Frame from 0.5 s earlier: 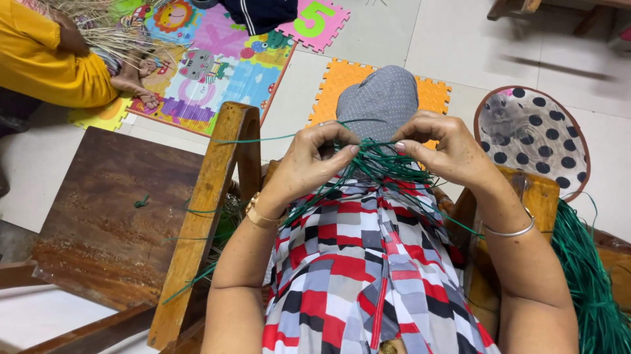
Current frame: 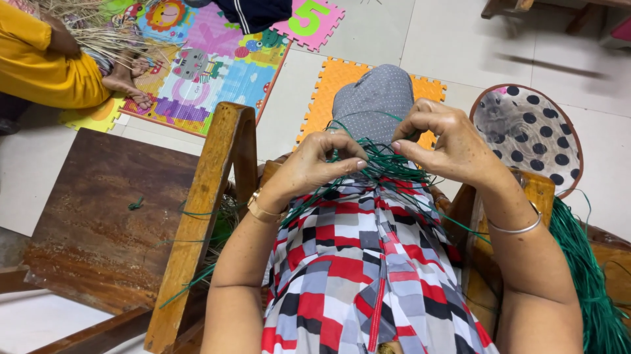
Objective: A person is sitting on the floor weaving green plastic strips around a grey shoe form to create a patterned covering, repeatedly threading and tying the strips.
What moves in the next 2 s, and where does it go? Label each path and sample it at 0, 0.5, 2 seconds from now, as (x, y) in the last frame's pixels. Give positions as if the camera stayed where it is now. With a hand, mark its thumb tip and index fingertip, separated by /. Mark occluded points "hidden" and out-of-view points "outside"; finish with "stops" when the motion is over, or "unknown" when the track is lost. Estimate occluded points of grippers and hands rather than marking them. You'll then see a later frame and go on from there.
woven bunch of green plastic strips: (380, 164) (371, 164) (361, 159)
left hand: (362, 168)/(364, 163) (370, 154)/(368, 152) (345, 120)/(356, 116)
right hand: (397, 145)/(397, 142) (375, 147)/(375, 146) (407, 138)/(404, 145)

